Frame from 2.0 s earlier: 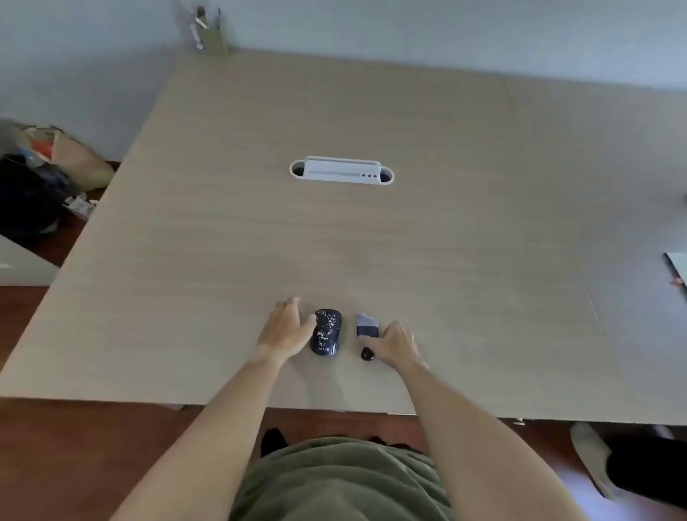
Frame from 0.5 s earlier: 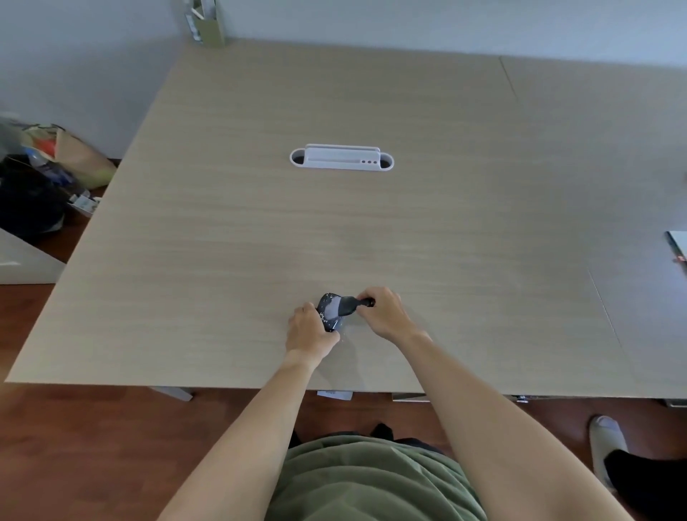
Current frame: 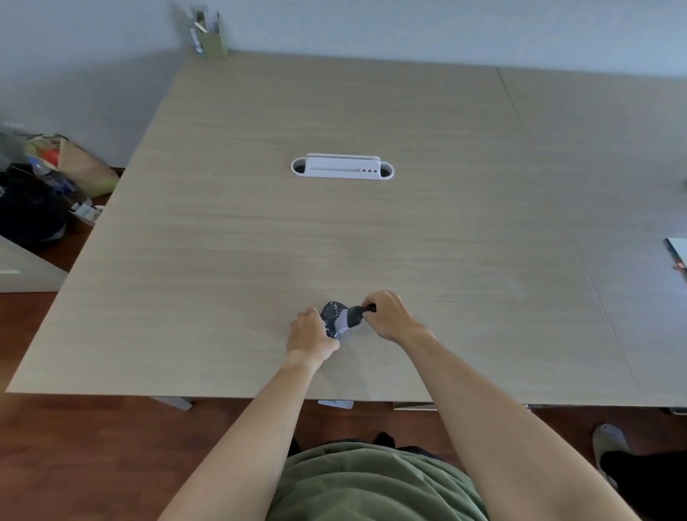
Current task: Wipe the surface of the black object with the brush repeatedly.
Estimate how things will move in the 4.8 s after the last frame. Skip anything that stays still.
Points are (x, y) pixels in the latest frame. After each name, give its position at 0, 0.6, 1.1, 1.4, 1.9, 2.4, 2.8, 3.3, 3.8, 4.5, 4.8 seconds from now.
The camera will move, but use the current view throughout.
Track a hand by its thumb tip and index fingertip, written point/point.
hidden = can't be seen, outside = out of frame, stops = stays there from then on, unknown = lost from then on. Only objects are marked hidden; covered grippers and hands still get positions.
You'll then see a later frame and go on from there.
small black-handled brush with pale bristles: (355, 315) (353, 306) (351, 310) (353, 304) (349, 305) (359, 317) (355, 316) (368, 320) (361, 312) (365, 316) (364, 322)
left hand: (333, 343)/(316, 324) (328, 342)/(321, 326) (321, 338)/(320, 322) (323, 336)/(318, 311) (325, 338)/(324, 307) (321, 336)/(326, 310) (319, 334)/(327, 310) (314, 325)/(329, 309) (315, 319)/(328, 308) (313, 320)/(330, 309) (315, 320)/(332, 311)
right hand: (373, 315)/(362, 317) (373, 307)/(367, 310) (371, 308)/(363, 307) (372, 302)/(364, 301) (366, 306)/(357, 304) (377, 312)/(369, 310) (374, 312)/(366, 311) (387, 313)/(380, 309) (380, 315)/(372, 315) (384, 320)/(378, 323) (381, 319)/(374, 317)

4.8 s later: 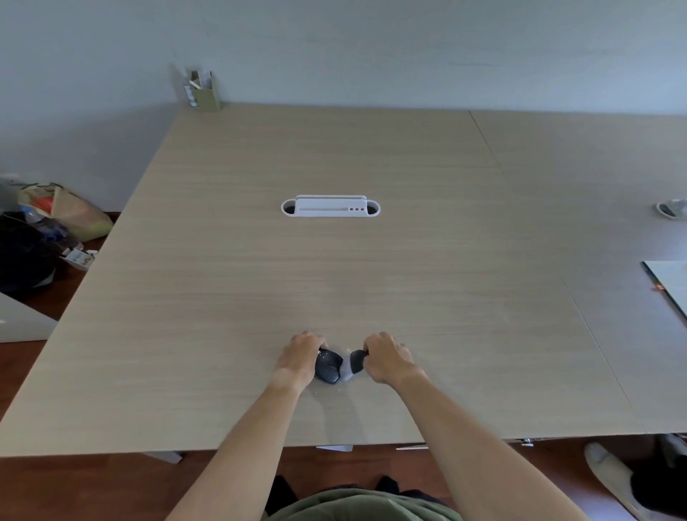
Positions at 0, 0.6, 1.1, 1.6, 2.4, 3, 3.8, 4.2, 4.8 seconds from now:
black computer mouse: (326, 365) (328, 366) (325, 360) (325, 359) (324, 360) (324, 353) (323, 353) (318, 353) (325, 356)
small black-handled brush with pale bristles: (357, 361) (347, 352) (337, 347) (328, 348) (334, 339) (330, 348) (337, 339) (341, 341) (333, 347)
left hand: (308, 361)/(325, 351) (317, 380)/(325, 332) (337, 381)/(304, 332) (333, 381)/(304, 327) (325, 382)/(307, 321) (341, 368)/(309, 324) (328, 377)/(317, 338) (319, 379)/(307, 345) (320, 381)/(318, 349)
right hand: (374, 357)/(367, 355) (365, 352)/(361, 356) (357, 347)/(352, 350) (346, 344)/(343, 348) (352, 334)/(348, 337) (340, 344)/(336, 346) (356, 335)/(352, 338) (359, 338)/(353, 338) (350, 341)/(345, 347)

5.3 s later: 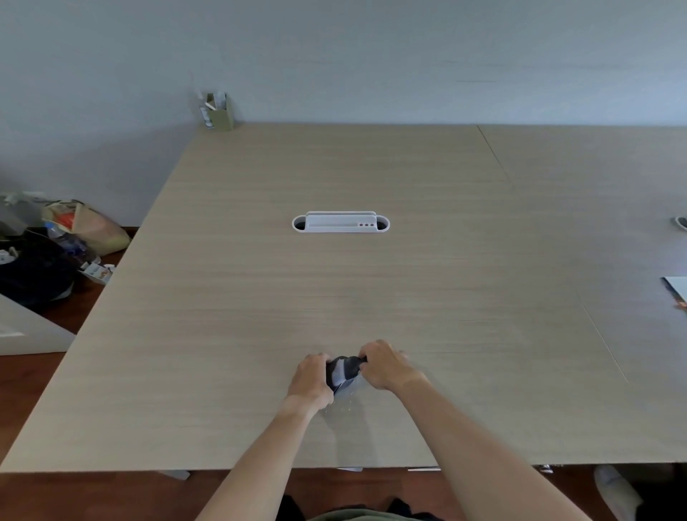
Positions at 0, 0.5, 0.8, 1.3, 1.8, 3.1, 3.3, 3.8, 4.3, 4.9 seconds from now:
small black-handled brush with pale bristles: (351, 367) (369, 366) (352, 367) (356, 362) (363, 371) (366, 370) (353, 360) (351, 370) (345, 370) (353, 368)
left hand: (330, 401)/(335, 366) (330, 402)/(336, 367) (326, 398)/(336, 370) (318, 393)/(330, 369) (316, 390)/(333, 370) (339, 394)/(328, 357) (348, 405)/(328, 358) (352, 401)/(328, 349) (344, 400)/(324, 342) (338, 407)/(330, 342)
right hand: (371, 363)/(363, 363) (388, 358)/(380, 358) (374, 366)/(368, 370) (376, 357)/(371, 353) (381, 360)/(374, 358) (382, 355)/(378, 354) (371, 353)/(367, 355) (372, 365)/(368, 366) (363, 364)/(362, 364) (368, 358)/(368, 355)

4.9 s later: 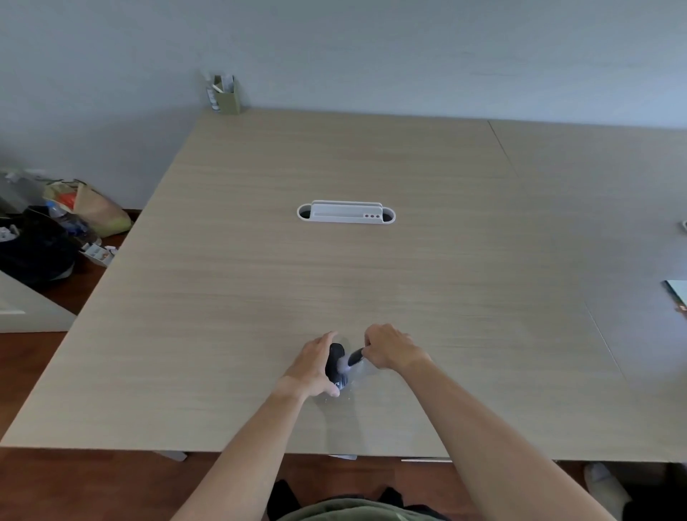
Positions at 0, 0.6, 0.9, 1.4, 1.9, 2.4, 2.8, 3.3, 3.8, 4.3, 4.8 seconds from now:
small black-handled brush with pale bristles: (355, 358) (346, 357) (347, 346) (345, 352) (359, 355) (354, 351) (360, 360) (349, 359) (352, 356) (357, 366) (368, 341)
left hand: (339, 396)/(333, 331) (351, 388)/(326, 339) (348, 389)/(326, 349) (347, 392)/(325, 356) (345, 393)/(323, 356) (347, 393)/(321, 350) (345, 392)/(320, 348) (352, 393)/(339, 353) (340, 406)/(338, 352) (351, 400)/(337, 350) (351, 402)/(336, 352)
right hand: (370, 348)/(371, 346) (363, 349)/(362, 347) (363, 343)/(363, 342) (366, 347)/(362, 346) (377, 348)/(376, 342) (364, 349)/(375, 352) (374, 353)/(381, 352) (369, 355)/(374, 357) (373, 359)/(379, 365) (378, 364)/(375, 370) (387, 335)/(382, 335)

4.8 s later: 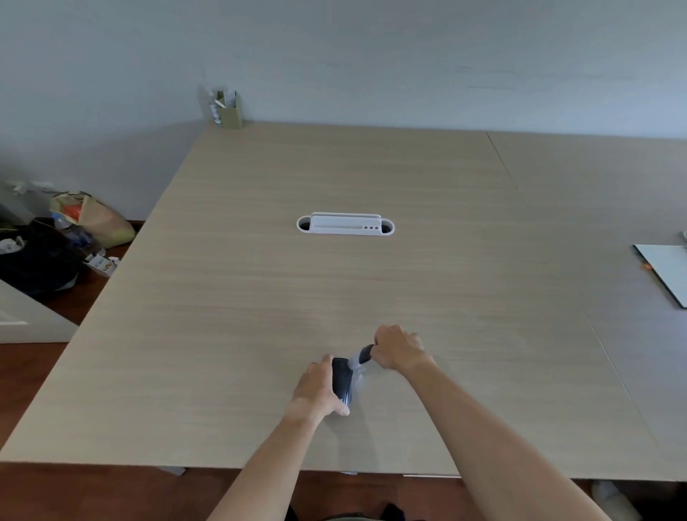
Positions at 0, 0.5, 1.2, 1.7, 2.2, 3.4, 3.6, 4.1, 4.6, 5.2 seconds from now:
small black-handled brush with pale bristles: (365, 354) (353, 346) (368, 377) (351, 385) (351, 397) (373, 375) (354, 379) (351, 387) (349, 393) (355, 375)
left hand: (348, 417)/(333, 366) (349, 417)/(332, 368) (330, 415)/(347, 355) (330, 393)/(346, 363) (318, 386)/(340, 364) (318, 397)/(322, 374) (314, 389)/(327, 369) (345, 403)/(329, 355) (325, 414)/(334, 351) (327, 420)/(330, 343)
right hand: (385, 348)/(379, 348) (372, 346)/(371, 350) (385, 375)/(389, 382) (370, 383)/(376, 391) (367, 393)/(369, 398) (391, 377)/(387, 381) (376, 384)/(380, 389) (372, 390)/(374, 394) (355, 389)/(378, 392) (372, 384)/(369, 400)

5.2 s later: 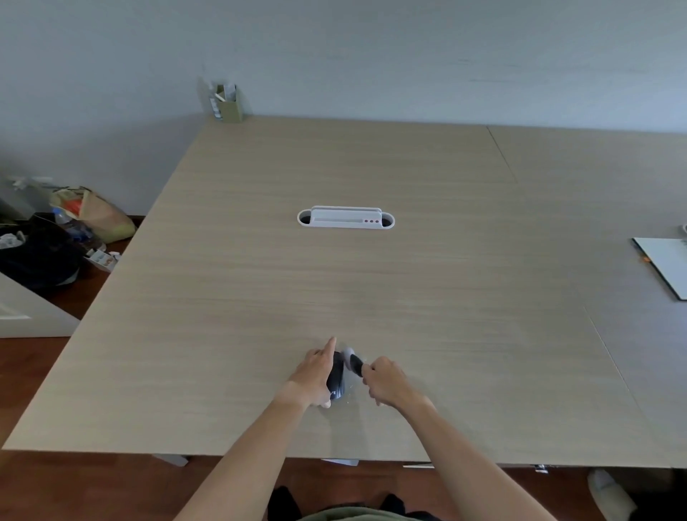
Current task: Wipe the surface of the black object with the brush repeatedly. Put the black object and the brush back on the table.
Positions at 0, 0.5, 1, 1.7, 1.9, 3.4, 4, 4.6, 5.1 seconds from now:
small black-handled brush with pale bristles: (356, 365) (351, 378) (350, 376) (347, 357) (363, 366) (359, 367) (376, 375) stops
left hand: (328, 409)/(332, 334) (327, 407)/(332, 336) (348, 389)/(322, 361) (345, 401)/(320, 372) (345, 401)/(320, 372) (334, 405)/(337, 353) (343, 397)/(338, 354) stops
right hand: (373, 373)/(369, 390) (368, 387)/(364, 399) (366, 374)/(376, 380) (365, 358)/(370, 365) (373, 360)/(382, 360) (367, 373)/(380, 390) (387, 384)/(386, 392) (364, 387)/(383, 392) (354, 384)/(379, 391)

